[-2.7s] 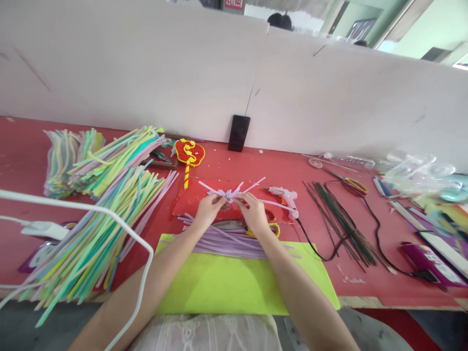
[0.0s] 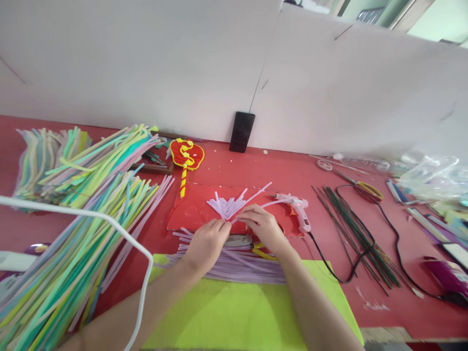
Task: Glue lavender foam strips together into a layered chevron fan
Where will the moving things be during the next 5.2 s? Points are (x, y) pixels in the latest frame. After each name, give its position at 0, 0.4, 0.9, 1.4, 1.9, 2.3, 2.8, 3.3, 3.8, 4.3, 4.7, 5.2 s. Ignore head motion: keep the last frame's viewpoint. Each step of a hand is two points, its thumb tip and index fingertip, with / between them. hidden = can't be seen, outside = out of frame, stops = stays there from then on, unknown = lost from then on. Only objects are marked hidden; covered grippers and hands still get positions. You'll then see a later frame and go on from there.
left hand: (227, 229)/(226, 235) (226, 228)/(225, 234) (225, 229)/(225, 234) (224, 227)/(226, 230) (223, 226)/(225, 227) (223, 225)/(225, 224) (224, 222)/(227, 212) (225, 221)/(228, 216) (224, 222)/(229, 216) (223, 222)/(229, 214) (223, 220)/(228, 211) (222, 220)/(226, 212)
right hand: (244, 218)/(235, 219) (242, 218)/(232, 218) (241, 220)/(232, 221) (239, 220)/(232, 221) (239, 220)/(232, 219) (239, 220)/(231, 219) (240, 218)/(232, 218) (240, 218)/(233, 218) (241, 217)/(233, 219) (240, 217)/(232, 210) (236, 217)/(226, 210) (237, 217)/(227, 210)

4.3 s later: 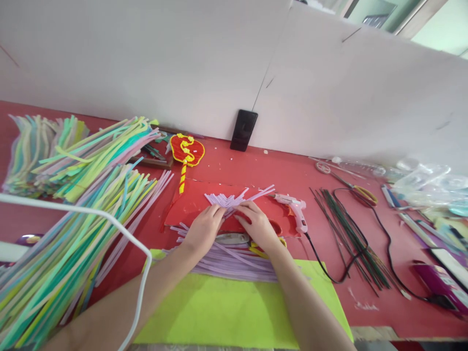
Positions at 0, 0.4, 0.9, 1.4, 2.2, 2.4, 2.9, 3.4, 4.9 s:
left hand: (222, 219)/(227, 212) (221, 218)/(227, 209) (220, 217)/(224, 210) (221, 217)/(226, 210) (221, 217)/(226, 211) (221, 217)/(226, 211) (223, 217)/(227, 213) (225, 225)/(229, 221) (231, 225)/(233, 206)
right hand: (238, 215)/(230, 208) (235, 215)/(225, 208) (235, 215)/(226, 208) (235, 216)/(226, 208) (235, 217)/(225, 209) (235, 217)/(225, 209) (242, 213)/(231, 205) (248, 212)/(236, 210) unknown

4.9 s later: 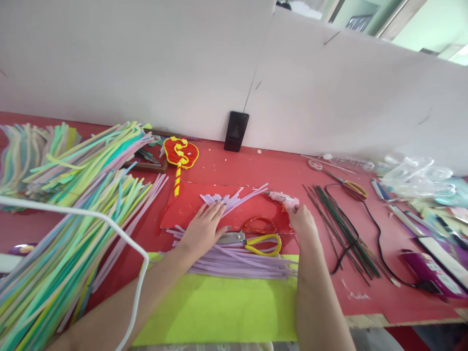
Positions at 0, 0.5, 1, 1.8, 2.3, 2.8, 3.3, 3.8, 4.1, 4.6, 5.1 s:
pink hot glue gun: hidden (301, 197) (287, 194) (259, 189) (252, 190) (245, 192) stops
left hand: (226, 225)/(228, 206) (225, 224)/(227, 209) (224, 222)/(227, 208) (219, 216)/(215, 224) (221, 219)/(223, 203) (221, 222)/(225, 203) (220, 222)/(217, 197) (220, 222)/(216, 198) (221, 222)/(215, 198) (220, 219)/(217, 200) (220, 219)/(222, 206)

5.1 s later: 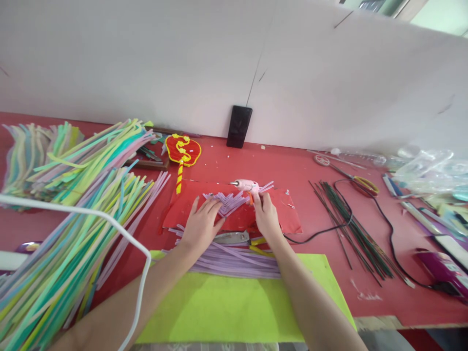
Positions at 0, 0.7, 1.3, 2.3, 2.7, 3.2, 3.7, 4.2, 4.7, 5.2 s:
pink hot glue gun: (249, 186) (249, 186) (239, 190) (236, 192) (236, 192) (236, 192) (236, 191) (236, 192) (245, 187) (260, 193)
left hand: (223, 216)/(225, 204) (221, 216)/(225, 204) (222, 215)/(224, 204) (232, 235)/(226, 214) (221, 216)/(224, 200) (222, 217)/(225, 197) (222, 216)/(226, 204) (219, 211)/(230, 200) (221, 211)/(228, 207) (221, 211)/(228, 208)
right hand: (256, 194)/(254, 199) (257, 194)/(254, 197) (249, 197)/(244, 202) (245, 199)/(240, 201) (245, 199)/(241, 202) (245, 198)/(241, 201) (244, 199)/(240, 201) (244, 199)/(241, 202) (253, 195)/(250, 197) (263, 208)/(268, 198)

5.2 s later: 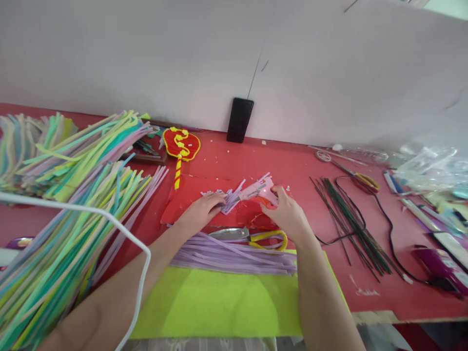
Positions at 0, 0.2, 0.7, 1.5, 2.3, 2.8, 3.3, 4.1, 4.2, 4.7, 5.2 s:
pink hot glue gun: (260, 189) (259, 191) (256, 192) (256, 192) (264, 187) (267, 187) (270, 187) (294, 193) (292, 197) (295, 200) (295, 200)
right hand: (263, 204)/(269, 194) (262, 205)/(268, 196) (263, 205)/(265, 197) (265, 204)/(266, 198) (271, 202)/(274, 195) (274, 201)/(276, 194) (277, 200)/(279, 193) (293, 203)/(301, 197) (295, 207)/(301, 200) (264, 198)/(258, 193) (235, 208)/(226, 204)

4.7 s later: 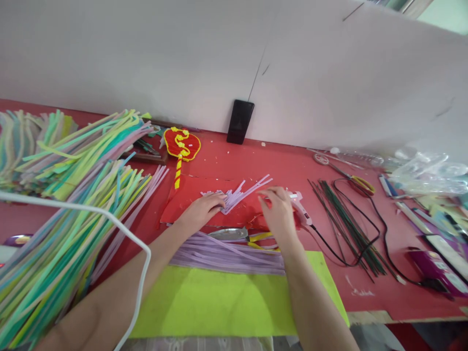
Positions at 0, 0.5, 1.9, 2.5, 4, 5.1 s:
right hand: (264, 199)/(257, 194) (235, 208)/(226, 205) (245, 201)/(237, 202) (259, 219)/(240, 198) (256, 216)/(243, 194) (253, 220)/(235, 197)

